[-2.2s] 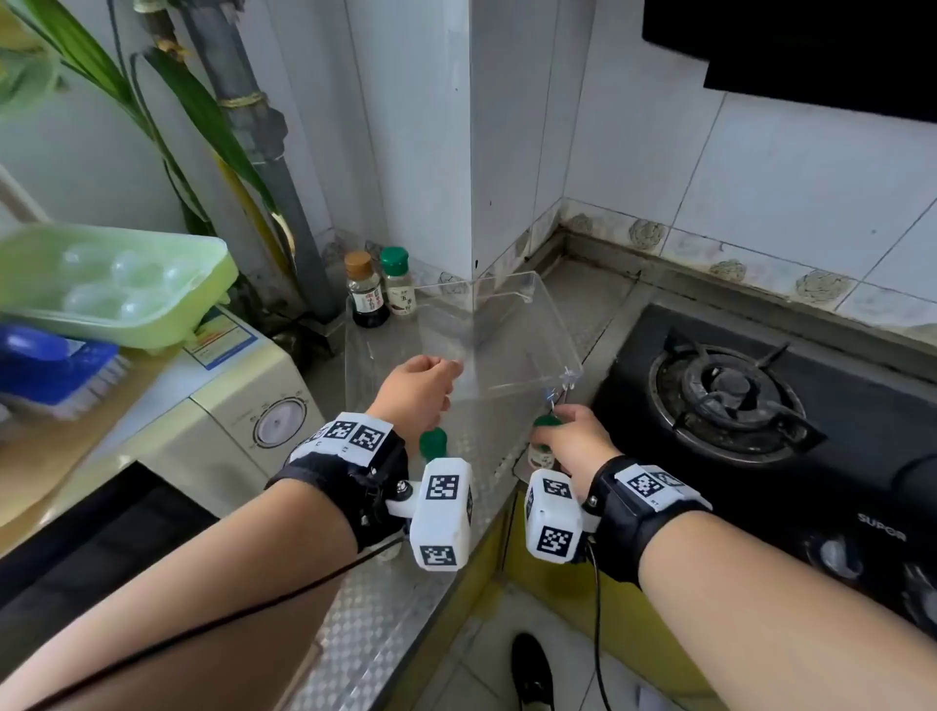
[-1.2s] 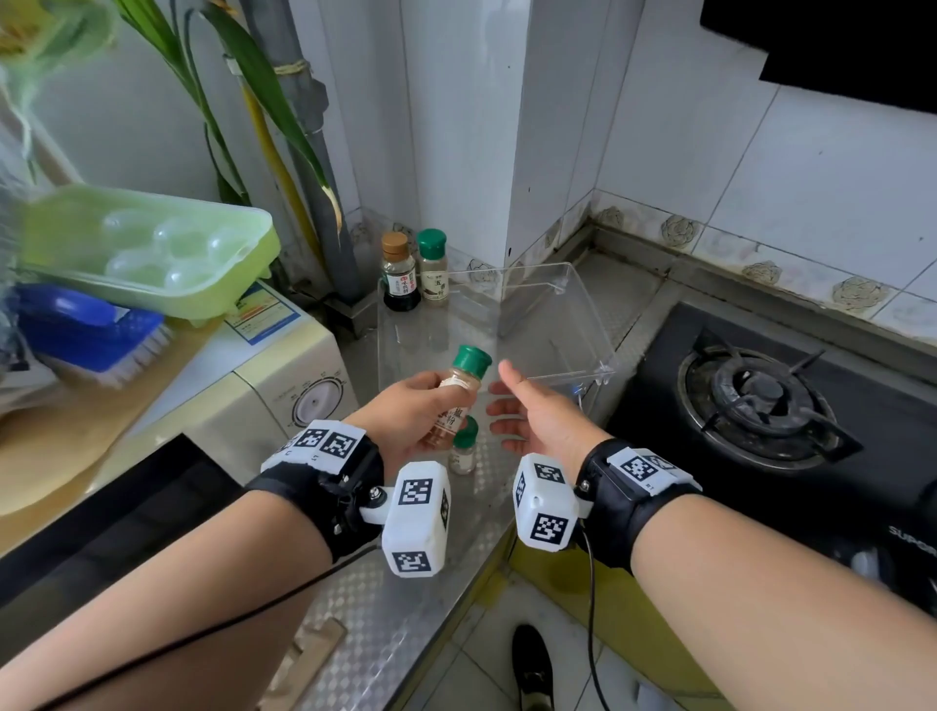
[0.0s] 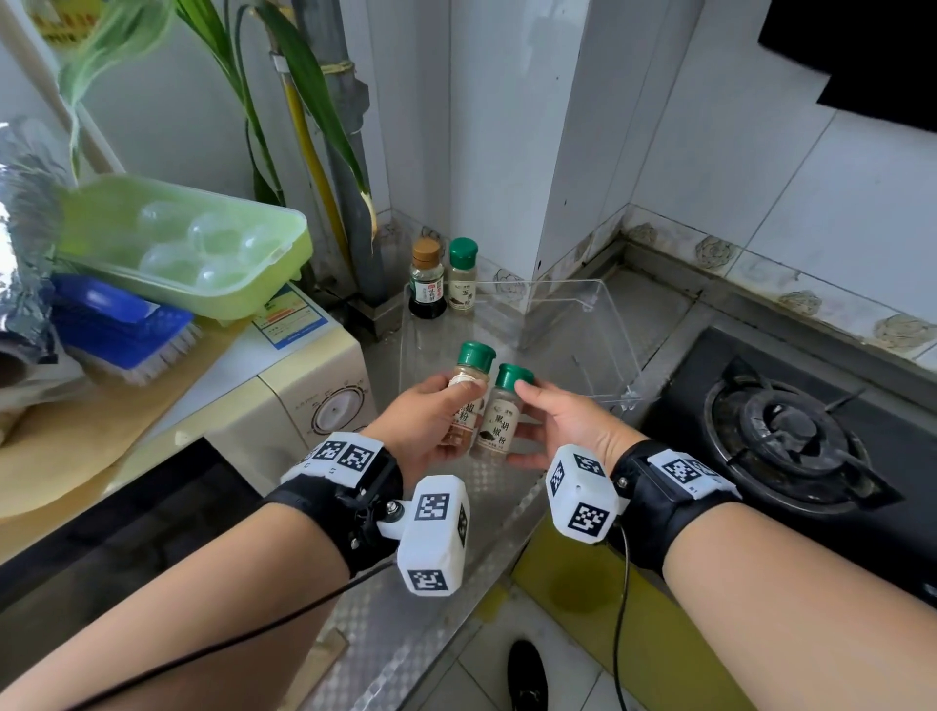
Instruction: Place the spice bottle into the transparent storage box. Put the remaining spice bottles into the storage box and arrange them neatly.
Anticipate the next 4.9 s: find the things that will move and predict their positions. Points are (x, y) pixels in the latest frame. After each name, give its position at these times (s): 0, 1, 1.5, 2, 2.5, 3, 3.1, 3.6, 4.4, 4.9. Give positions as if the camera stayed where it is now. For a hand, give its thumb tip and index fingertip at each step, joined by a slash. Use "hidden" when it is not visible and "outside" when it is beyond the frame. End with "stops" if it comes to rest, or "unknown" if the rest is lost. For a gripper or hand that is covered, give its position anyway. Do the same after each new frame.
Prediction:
green-capped bottle of reddish spice: (466, 396) (469, 307) (448, 310) (455, 311) (494, 311) (527, 281) stops
green-capped bottle of beige spice: (502, 412) (522, 291) (500, 277) stops
left hand: (483, 379)/(484, 375) (486, 291)/(488, 287) (460, 291)/(461, 287) (469, 296)/(468, 291) (508, 300)/(506, 294) (463, 300)/(468, 300) (457, 304)/(461, 301) (453, 313)/(457, 308) (477, 373)/(476, 377) (434, 511)/(434, 475)
right hand: (510, 385)/(498, 384) (508, 298)/(513, 268) (489, 285)/(491, 259) (495, 285)/(501, 251) (501, 326)/(487, 305) (521, 294)/(527, 273) (520, 294)/(527, 273) (515, 294)/(522, 275) (498, 351)/(507, 352) (456, 538)/(442, 500)

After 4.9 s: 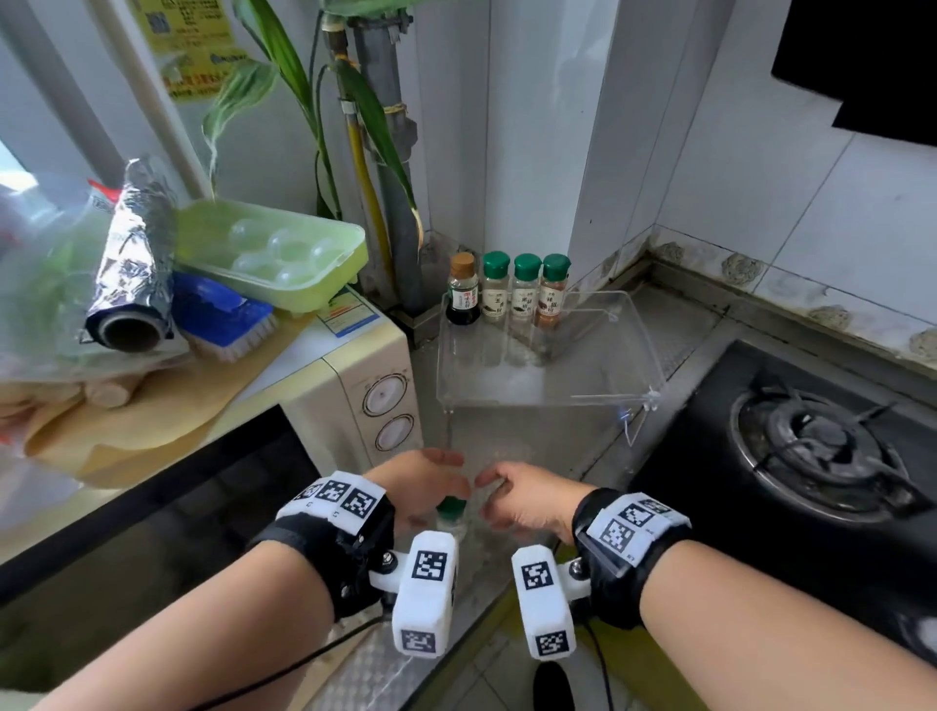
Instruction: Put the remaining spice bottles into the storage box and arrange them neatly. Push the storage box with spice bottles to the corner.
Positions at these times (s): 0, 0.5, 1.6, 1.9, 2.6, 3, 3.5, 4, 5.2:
green-capped bottle of white spice: (451, 517) (457, 510) (600, 313) (618, 274) (598, 256) (604, 245) stops
transparent plastic storage box: (548, 356) (548, 356) (539, 352) (532, 355) (532, 356) (528, 356) (527, 359) (528, 358) (517, 351)
left hand: (467, 489)/(466, 461) (461, 505)/(457, 470) (492, 321)/(463, 317) (482, 324)/(446, 322) (478, 332)/(436, 323) (477, 334)/(436, 324) (475, 337)/(434, 328) (476, 332)/(460, 333) (455, 332)/(437, 334)
right hand: (486, 516)/(473, 485) (490, 531)/(485, 482) (573, 352)/(576, 327) (584, 319)/(593, 302) (567, 309)/(572, 295) (584, 305)/(588, 286) (642, 342)/(647, 327) (640, 343)/(642, 328) (621, 313)/(605, 316)

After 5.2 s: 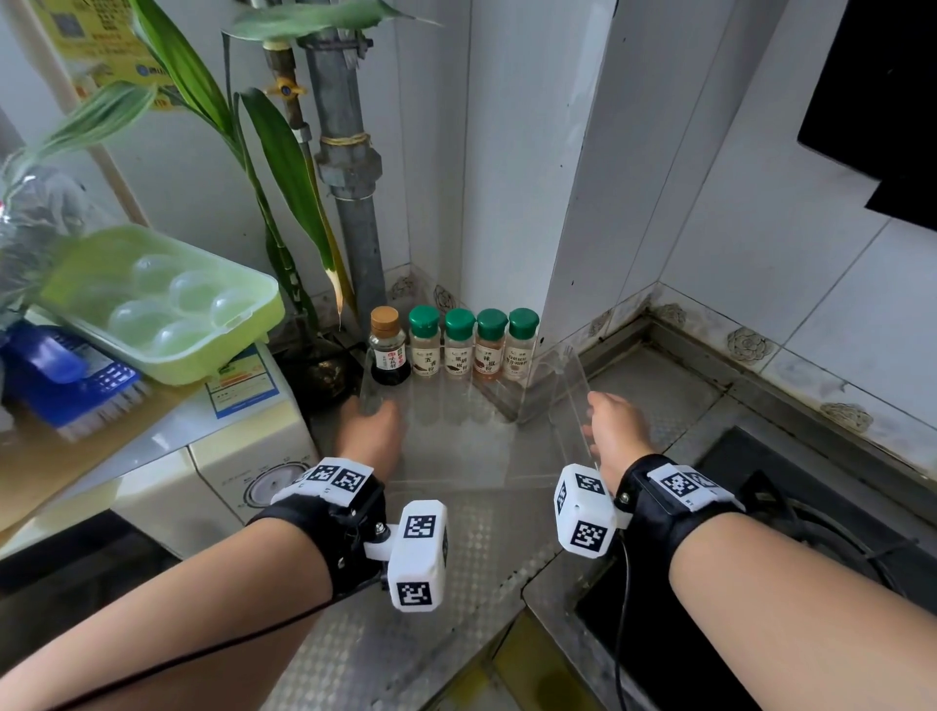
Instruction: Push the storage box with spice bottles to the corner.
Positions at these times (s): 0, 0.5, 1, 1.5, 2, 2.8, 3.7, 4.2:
transparent plastic storage box: (476, 418) (474, 428) (474, 428) (481, 431) (481, 440) (469, 469) (441, 421) (428, 391)
left hand: (391, 403)/(376, 398) (417, 434)/(367, 429) (409, 432)/(373, 416) (415, 436)/(379, 414) (430, 460)/(395, 460) (422, 503)/(403, 512) (429, 456)/(377, 451) (399, 431)/(399, 421)
right hand: (592, 399)/(576, 397) (591, 398)/(580, 397) (599, 428)/(625, 418) (559, 480)/(594, 468) (590, 493)/(613, 475) (587, 512)/(613, 471) (541, 452)/(568, 418) (516, 423)/(550, 388)

